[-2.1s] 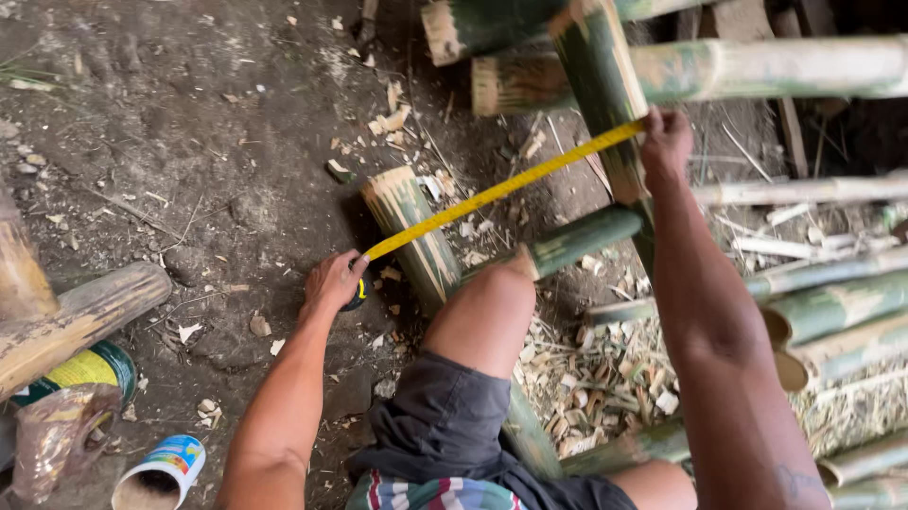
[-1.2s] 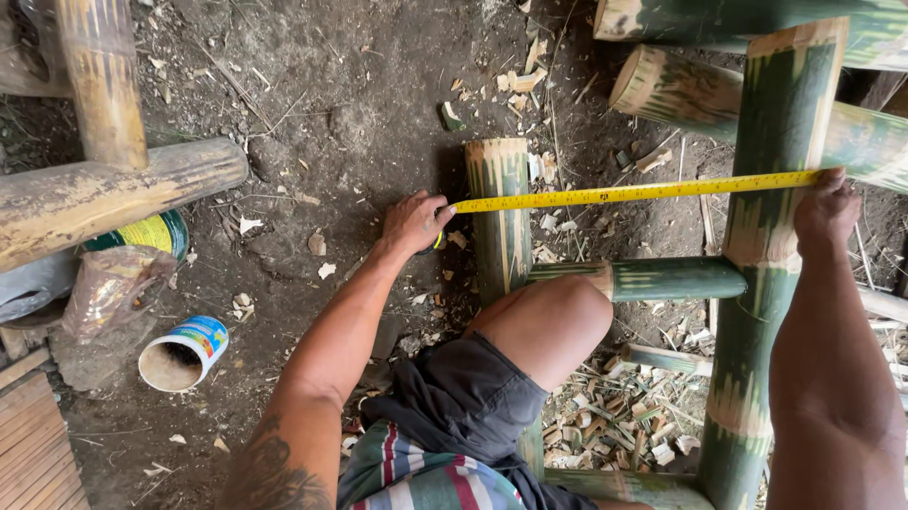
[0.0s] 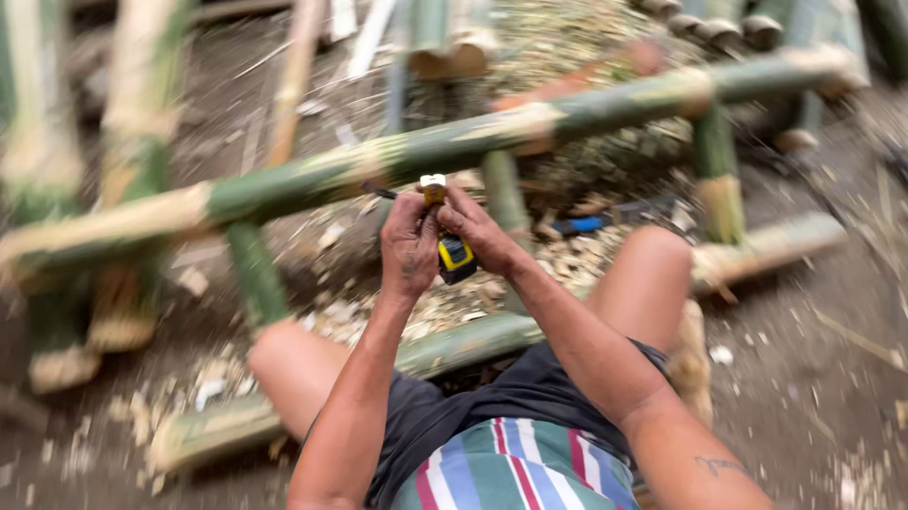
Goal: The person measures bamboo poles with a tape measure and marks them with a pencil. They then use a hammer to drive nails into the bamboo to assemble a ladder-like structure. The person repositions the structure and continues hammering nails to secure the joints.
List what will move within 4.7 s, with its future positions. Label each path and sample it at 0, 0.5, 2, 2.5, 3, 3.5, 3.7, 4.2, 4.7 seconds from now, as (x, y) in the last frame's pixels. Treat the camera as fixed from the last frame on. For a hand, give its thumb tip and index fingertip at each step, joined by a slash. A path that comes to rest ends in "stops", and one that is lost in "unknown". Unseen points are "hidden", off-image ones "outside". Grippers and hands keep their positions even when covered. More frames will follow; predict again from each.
yellow and black tape measure: (454, 256) (794, 275) (791, 312) (798, 310) (725, 341) (731, 364) stops
short tan bamboo mallet: (690, 361) (690, 361) (690, 361) (690, 361) (690, 361) (707, 382) (714, 391) (745, 252) (836, 199)
left hand: (437, 208)/(435, 198) (771, 120)/(761, 124) (723, 58)/(705, 64) (733, 62)/(711, 61) (704, 160)/(705, 153) (577, 177)/(573, 171) (548, 183)/(544, 176) (528, 212)/(526, 204) (692, 171)/(677, 155)
right hand: (442, 212)/(423, 185) (790, 242)/(777, 237) (800, 285)/(786, 296) (803, 280)/(792, 290) (749, 315)/(738, 329) (679, 365)/(707, 345) (690, 367)/(733, 341) (756, 258)/(756, 241) (860, 194)/(807, 191)

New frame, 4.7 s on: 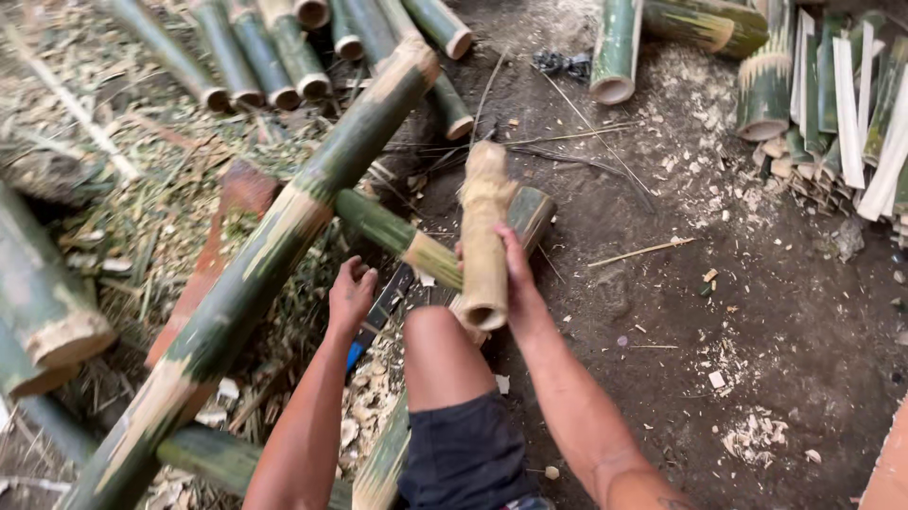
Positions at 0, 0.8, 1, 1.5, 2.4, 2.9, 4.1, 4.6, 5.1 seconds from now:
short tan bamboo mallet: (485, 234) (433, 160) (427, 147) (518, 227) (575, 355) (575, 355) (575, 355) hidden hidden
left hand: (373, 269)/(355, 256) (408, 239)/(372, 247) (410, 237)/(377, 242) (420, 255)/(398, 266) (354, 380)/(352, 364) outside outside outside outside
right hand: (496, 222)/(466, 231) (448, 138)/(419, 151) (433, 128)/(394, 149) (513, 245)/(524, 236) (345, 402)/(336, 372) outside outside/(420, 509) outside outside

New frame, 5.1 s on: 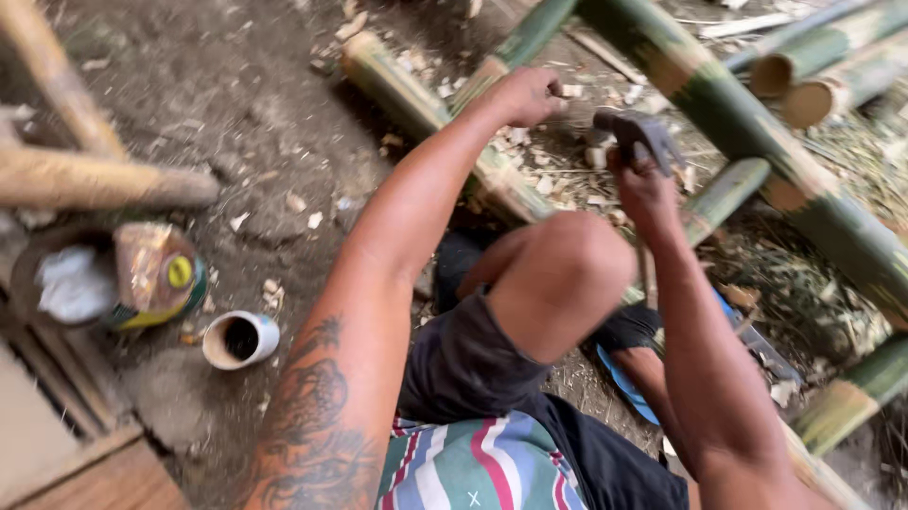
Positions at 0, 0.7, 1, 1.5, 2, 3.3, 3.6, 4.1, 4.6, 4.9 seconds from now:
claw hammer with wooden handle: (641, 159) (468, 155) (369, 208) (437, 211) (493, 155) (504, 165) (497, 147) (464, 111) (467, 106) (459, 102)
white and blue can of nails: (240, 340) (240, 340) (240, 340) (292, 254) (415, 214) stops
left hand: (563, 109)/(556, 98) (302, 214)/(294, 223) (286, 321)/(265, 320) (300, 261)/(303, 261) (417, 228)/(417, 231) (433, 122)/(433, 114) (444, 117)/(439, 108) (448, 128)/(446, 116) (453, 156)/(438, 103) (441, 164)/(436, 99)
right hand: (610, 157)/(613, 160) (475, 178)/(496, 170) (408, 212)/(414, 201) (456, 214)/(466, 200) (501, 173)/(511, 166) (505, 192)/(513, 203) (502, 174)/(507, 187) (480, 147)/(486, 153) stops

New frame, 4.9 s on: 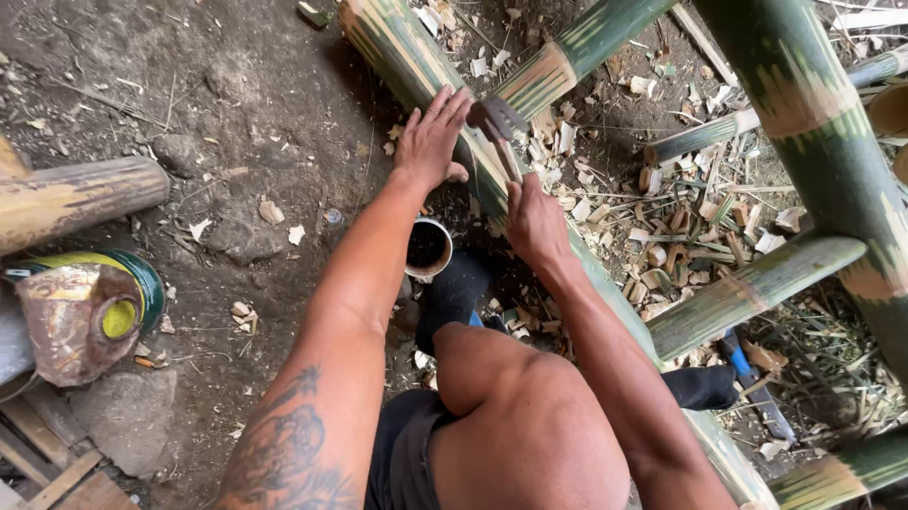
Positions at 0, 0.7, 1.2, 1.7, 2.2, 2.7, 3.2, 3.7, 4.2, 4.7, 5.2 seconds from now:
claw hammer with wooden handle: (504, 147) (515, 146) (511, 159) (565, 241) (580, 247) (512, 163) (693, 100) outside outside outside (770, 2)
left hand: (462, 182)/(466, 92) (462, 184)/(467, 96) (455, 181)/(469, 95) (420, 255)/(421, 254) (429, 242)/(428, 243) (418, 173)/(412, 166) outside outside outside (667, 7)/outside (662, 8)/outside
right hand: (512, 190)/(524, 193) (517, 187)/(530, 191) (514, 188)/(526, 195) (562, 267)/(573, 273) (575, 276)/(585, 284) (514, 187)/(527, 191) (681, 138)/(670, 153) (807, 38)/(786, 36) (773, 11)/(757, 33) (758, 18)/(750, 35) (751, 12)/(753, 14)

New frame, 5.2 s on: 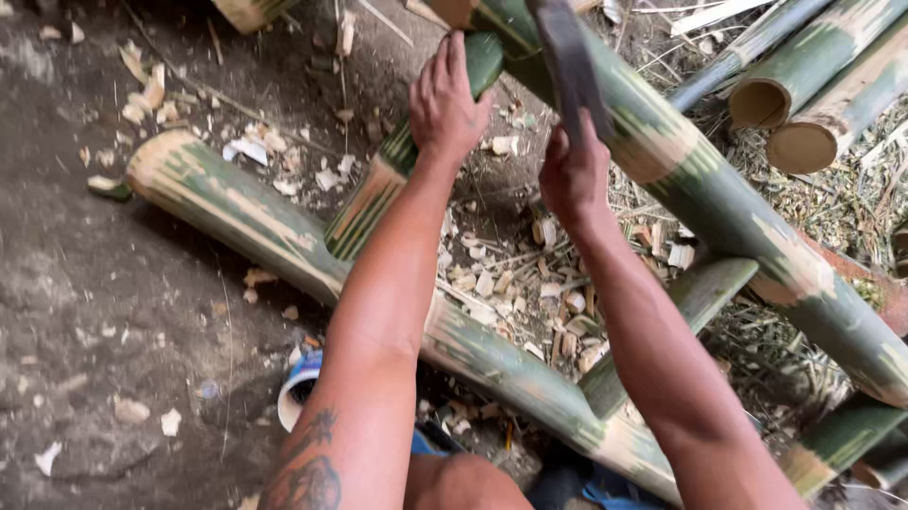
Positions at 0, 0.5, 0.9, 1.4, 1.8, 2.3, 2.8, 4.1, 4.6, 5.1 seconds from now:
claw hammer with wooden handle: (573, 85) (533, 100) (512, 342) (531, 376) (549, 398) (575, 439) (589, 446) outside outside outside
left hand: (486, 86)/(445, 25) (464, 139)/(452, 74) (336, 305)/(337, 289) (329, 373)/(330, 367) (323, 367)/(325, 363) (315, 364)/(314, 362) (312, 383)/(319, 361) (602, 445)/(606, 437) (581, 452)/(593, 416) (565, 451)/(590, 403)
right hand: (557, 99)/(563, 97) (539, 146)/(551, 154) (506, 376)/(514, 381) (505, 456)/(514, 447) (515, 461)/(525, 441) (557, 463)/(557, 470) (570, 471)/(568, 479) outside outside outside

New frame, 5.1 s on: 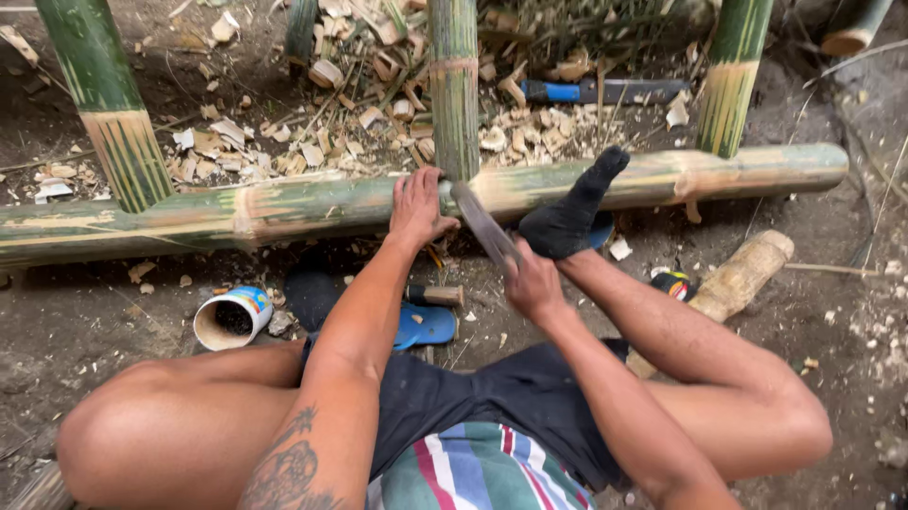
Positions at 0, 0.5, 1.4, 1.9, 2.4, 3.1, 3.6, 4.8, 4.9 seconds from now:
claw hammer with wooden handle: (492, 235) (487, 205) (312, 202) (248, 223) (310, 210) (492, 56) outside outside outside
left hand: (453, 228)/(436, 174) (450, 223)/(433, 170) (161, 270)/(144, 256) (252, 295)/(258, 292) (228, 322)/(234, 311) outside outside (477, 21)/outside (475, 31)/outside
right hand: (506, 251)/(509, 240) (501, 233)/(509, 243) (333, 230)/(362, 238) (274, 252)/(307, 258) (328, 238)/(355, 246) (491, 90)/(489, 111) outside outside outside

